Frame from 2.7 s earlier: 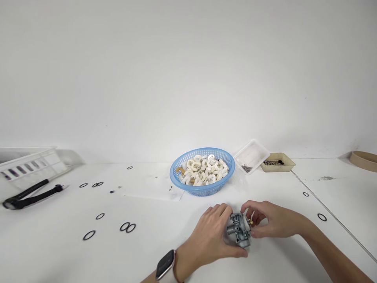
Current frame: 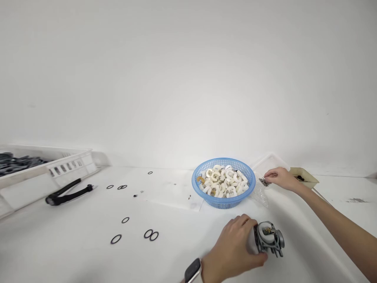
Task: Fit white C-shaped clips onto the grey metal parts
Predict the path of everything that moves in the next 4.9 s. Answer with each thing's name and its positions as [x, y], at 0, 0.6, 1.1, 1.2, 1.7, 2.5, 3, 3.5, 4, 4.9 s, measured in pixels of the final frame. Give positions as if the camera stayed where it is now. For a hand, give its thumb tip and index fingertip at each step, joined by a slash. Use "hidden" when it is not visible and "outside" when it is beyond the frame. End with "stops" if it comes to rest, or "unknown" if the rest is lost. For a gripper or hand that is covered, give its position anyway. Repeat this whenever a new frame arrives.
grey metal carburetor body with white clip: [269, 238] [280, 234] stops
left hand: [267, 264]/[261, 232] [270, 236]/[269, 226] [270, 235]/[269, 226] [270, 236]/[269, 226] [271, 235]/[269, 227] [270, 236]/[269, 227] [270, 237]/[270, 228] [271, 235]/[270, 225] [264, 228]/[264, 221] [267, 240]/[268, 225]
right hand: [263, 179]/[264, 181] [274, 216]/[272, 216] [274, 220]/[270, 221] [273, 218]/[269, 220] [278, 230]/[270, 223] [279, 238]/[274, 226] [279, 239]/[275, 229] [279, 243]/[272, 226] [279, 244]/[267, 224] [279, 237]/[274, 228]

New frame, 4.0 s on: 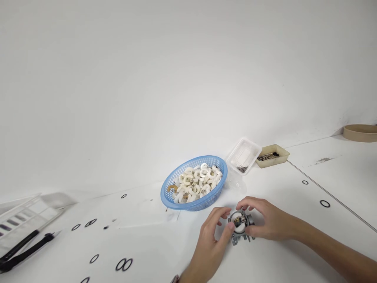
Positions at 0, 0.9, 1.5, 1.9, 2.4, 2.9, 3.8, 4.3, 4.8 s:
grey metal carburetor body with white clip: [240, 226] [240, 225] [241, 225] [265, 182] [312, 163] [310, 165] stops
left hand: [231, 222]/[234, 213] [237, 232]/[237, 216] [226, 219]/[230, 211] [227, 220]/[230, 214] [229, 224]/[232, 217] [231, 226]/[233, 221] [224, 225]/[225, 226] [223, 224]/[224, 226] [220, 222]/[222, 225]
right hand: [247, 232]/[236, 215] [248, 224]/[243, 218] [244, 243]/[232, 214] [263, 188]/[260, 177] [305, 162]/[313, 159] unknown

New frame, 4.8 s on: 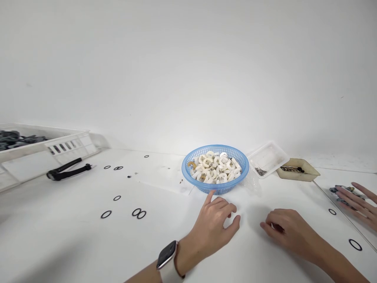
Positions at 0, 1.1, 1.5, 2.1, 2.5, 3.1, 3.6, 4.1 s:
left hand: [235, 215]/[235, 219] [237, 218]/[234, 217] [238, 223]/[235, 219] [237, 219]/[235, 217] [235, 215]/[233, 214] [232, 211]/[229, 212] [236, 218]/[232, 221] [235, 216]/[232, 218]

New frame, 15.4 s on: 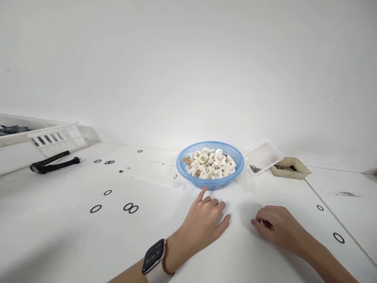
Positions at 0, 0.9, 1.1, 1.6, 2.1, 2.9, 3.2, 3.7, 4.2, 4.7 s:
left hand: [226, 212]/[221, 217] [226, 211]/[220, 216] [226, 210]/[220, 215] [226, 209]/[219, 215] [226, 210]/[220, 216] [230, 218]/[223, 223] [229, 221]/[216, 229] [227, 224]/[215, 232] [227, 224]/[214, 233] [227, 216]/[216, 231]
right hand: [255, 217]/[268, 229] [255, 218]/[269, 229] [255, 218]/[269, 229] [256, 218]/[269, 230] [255, 218]/[268, 230] [255, 218]/[269, 228] [253, 222]/[271, 229] [254, 227]/[276, 231] [255, 227]/[276, 232] [259, 220]/[274, 236]

